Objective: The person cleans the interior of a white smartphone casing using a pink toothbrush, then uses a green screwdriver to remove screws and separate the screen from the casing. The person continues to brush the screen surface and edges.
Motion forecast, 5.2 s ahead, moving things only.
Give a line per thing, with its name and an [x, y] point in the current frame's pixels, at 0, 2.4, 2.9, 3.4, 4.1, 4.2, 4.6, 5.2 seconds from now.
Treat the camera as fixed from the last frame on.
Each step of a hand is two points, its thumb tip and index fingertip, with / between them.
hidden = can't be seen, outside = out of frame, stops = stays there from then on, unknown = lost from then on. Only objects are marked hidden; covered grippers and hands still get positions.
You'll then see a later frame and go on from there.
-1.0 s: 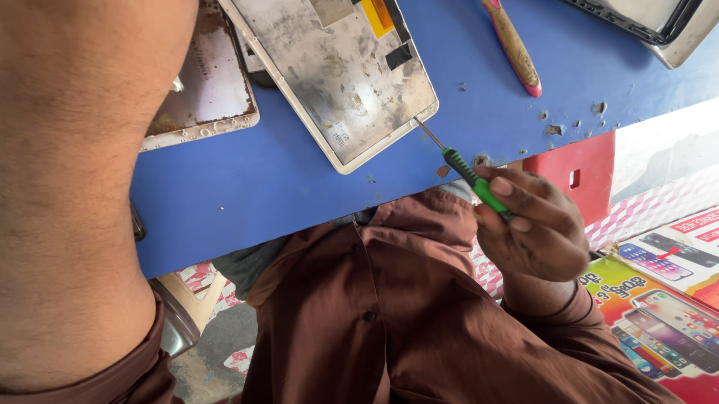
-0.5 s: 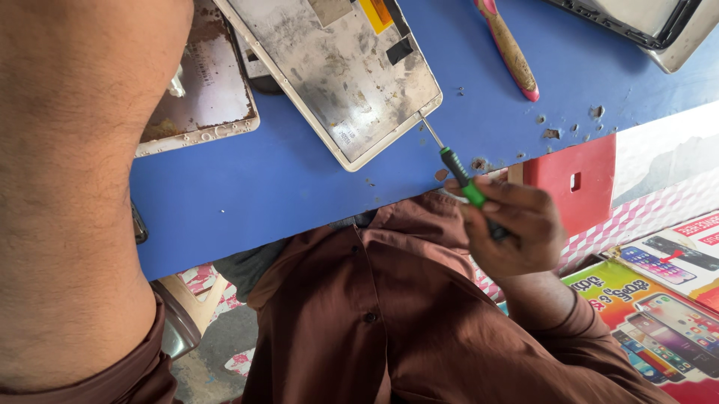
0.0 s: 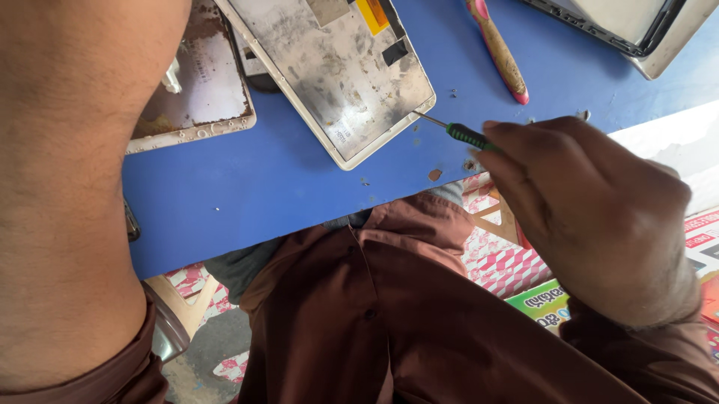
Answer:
green and black screwdriver: [470, 137] [453, 158] [462, 155] [454, 146] [444, 134] [445, 133] [448, 128] [451, 122]
black screen panel with metal back: hidden hidden [341, 51] [357, 57] [339, 44] [344, 36] [327, 10] [323, 16]
right hand: [476, 167]/[499, 137] [444, 159]/[459, 162] [450, 147]/[466, 152] [454, 141]/[460, 152] [443, 133]/[455, 142] [442, 132]/[455, 140] [443, 127]/[457, 137] [447, 121]/[461, 132]

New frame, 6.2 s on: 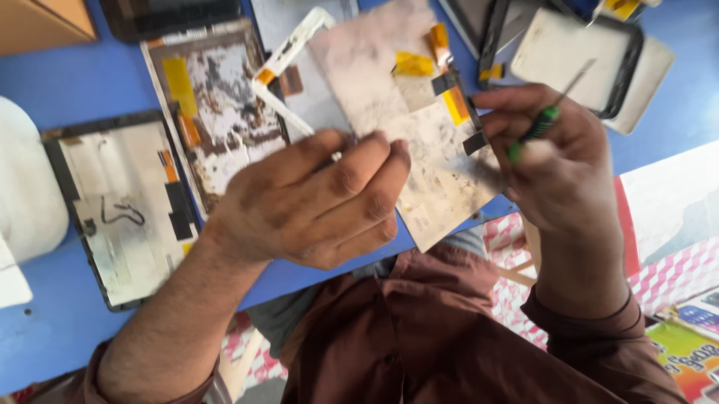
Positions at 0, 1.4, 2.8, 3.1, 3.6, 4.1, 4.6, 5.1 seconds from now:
green and black screwdriver: [543, 121] [506, 78] [517, 32] [505, 36] [506, 34] [512, 35] [519, 34] [514, 21]
black screen panel with metal back: [407, 121] [385, 117] [402, 31] [392, 23] [385, 18] [398, 8] outside [376, 9]
left hand: [400, 179]/[381, 172] [327, 102]/[323, 134] [333, 75]/[305, 54] [348, 88]/[294, 16] [343, 70]/[299, 6] [337, 75]/[315, 34] [338, 69]/[321, 31] [345, 73]/[328, 37]
right hand: [531, 143]/[497, 97] [433, 94]/[457, 85] [444, 56]/[450, 35] [433, 62]/[444, 51] [428, 56]/[437, 43] [441, 50]/[454, 38] [440, 50]/[441, 29] [442, 37]/[431, 31]

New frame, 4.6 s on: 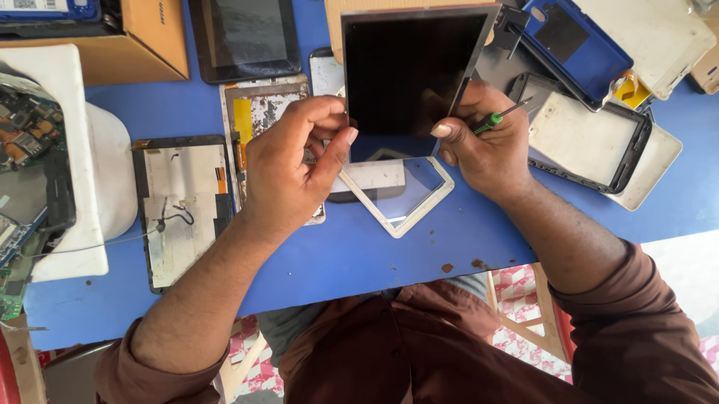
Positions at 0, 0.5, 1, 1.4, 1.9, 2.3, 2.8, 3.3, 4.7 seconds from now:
green and black screwdriver: [491, 120] [488, 113] [500, 138] [518, 81] [545, 198] [534, 180] [564, 173] stops
black screen panel with metal back: [411, 81] [393, 88] [388, 113] [327, 91] [344, 102] [346, 98] [358, 130] [347, 98] [373, 106]
pink toothbrush: hidden hidden hidden [495, 171] [495, 171] [495, 171] [484, 170] [435, 126] [395, 136]
left hand: [353, 132]/[342, 105] [356, 136]/[348, 109] [302, 166]/[344, 96] [216, 117]/[297, 65] [221, 84]/[304, 45] [237, 93]/[300, 60] [307, 150]/[370, 99] [262, 109]/[377, 93] [295, 132]/[388, 129]
right hand: [438, 124]/[442, 108] [440, 115]/[434, 109] [440, 149]/[437, 135] [509, 76]/[502, 78] [555, 202]/[576, 181] [554, 195]/[565, 197] [500, 192]/[502, 179] [445, 146]/[425, 130] [405, 134]/[404, 114]

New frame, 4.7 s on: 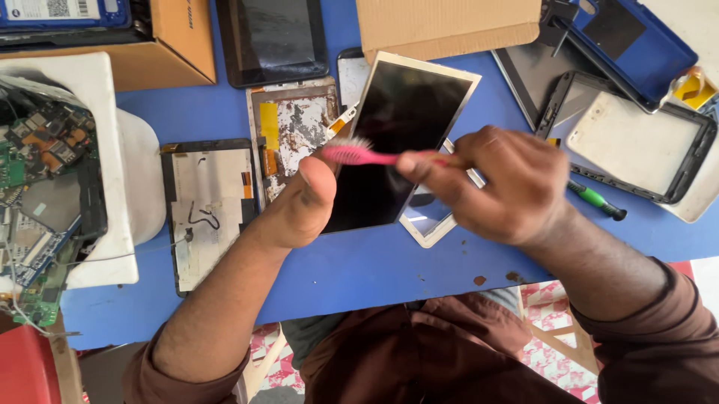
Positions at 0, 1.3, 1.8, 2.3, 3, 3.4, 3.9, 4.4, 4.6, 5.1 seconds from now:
black screen panel with metal back: [393, 137] [379, 155] [336, 135] [326, 125] [295, 123] [252, 124] [244, 133] [255, 124] [263, 123] [243, 141]
pink toothbrush: [416, 162] [451, 118] [428, 132] [408, 159] [363, 197] [369, 181] [379, 190] [407, 145] [381, 181] [463, 64]
left hand: [308, 173]/[408, 155] [297, 141]/[401, 81] [227, 133]/[340, 46] [218, 121]/[335, 51] [157, 108]/[271, 61] [132, 119]/[230, 82] [149, 158]/[214, 66] [126, 137]/[216, 63] [142, 131]/[241, 64] [156, 132]/[270, 77]
right hand: [427, 162]/[426, 142] [473, 130]/[456, 117] [443, 133]/[420, 122] [417, 148]/[395, 136] [378, 196]/[419, 203] [373, 188]/[375, 185] [380, 188]/[390, 198] [393, 163]/[379, 167] [386, 177]/[382, 177] [472, 101]/[461, 81]

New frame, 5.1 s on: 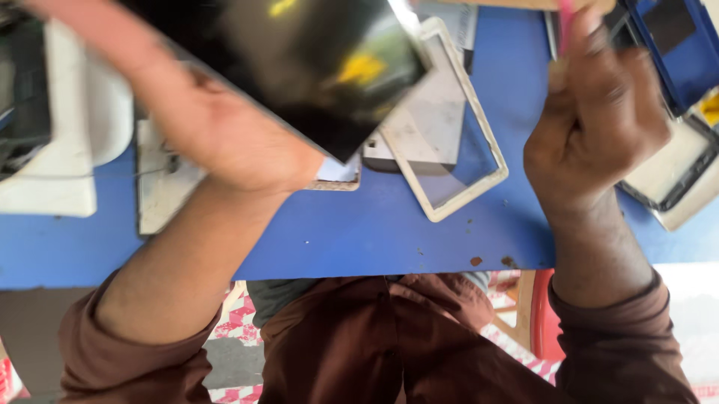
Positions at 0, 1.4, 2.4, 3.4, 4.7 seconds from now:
black screen panel with metal back: [292, 50] [436, 116] [433, 137] [405, 59] [444, 93]
pink toothbrush: [568, 22] [491, 114] [507, 103] [522, 63] [500, 99]
left hand: outside outside/[507, 8] [353, 39]/[500, 86] [350, 20]/[444, 16] [320, 14]/[495, 41]
right hand: [565, 72]/[576, 42] [458, 136]/[479, 115] [499, 119]/[498, 102] [548, 89]/[551, 56] [518, 102]/[525, 75]

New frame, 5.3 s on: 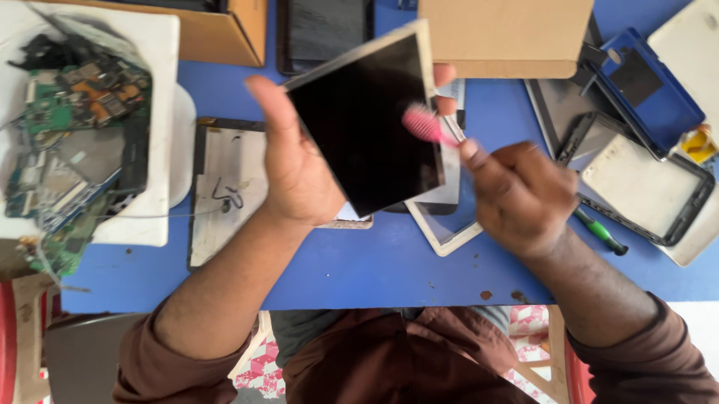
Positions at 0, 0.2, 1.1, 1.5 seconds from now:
black screen panel with metal back: [371, 121] [375, 122] [384, 167] [377, 172]
pink toothbrush: [465, 148] [436, 170] [406, 207] [404, 210]
left hand: [245, 80]/[403, 64] [259, 79]/[413, 65] [289, 90]/[429, 119] [304, 96]/[443, 125]
right hand: [470, 154]/[454, 144] [447, 162]/[436, 154] [418, 208]/[419, 197] [411, 212]/[424, 193]

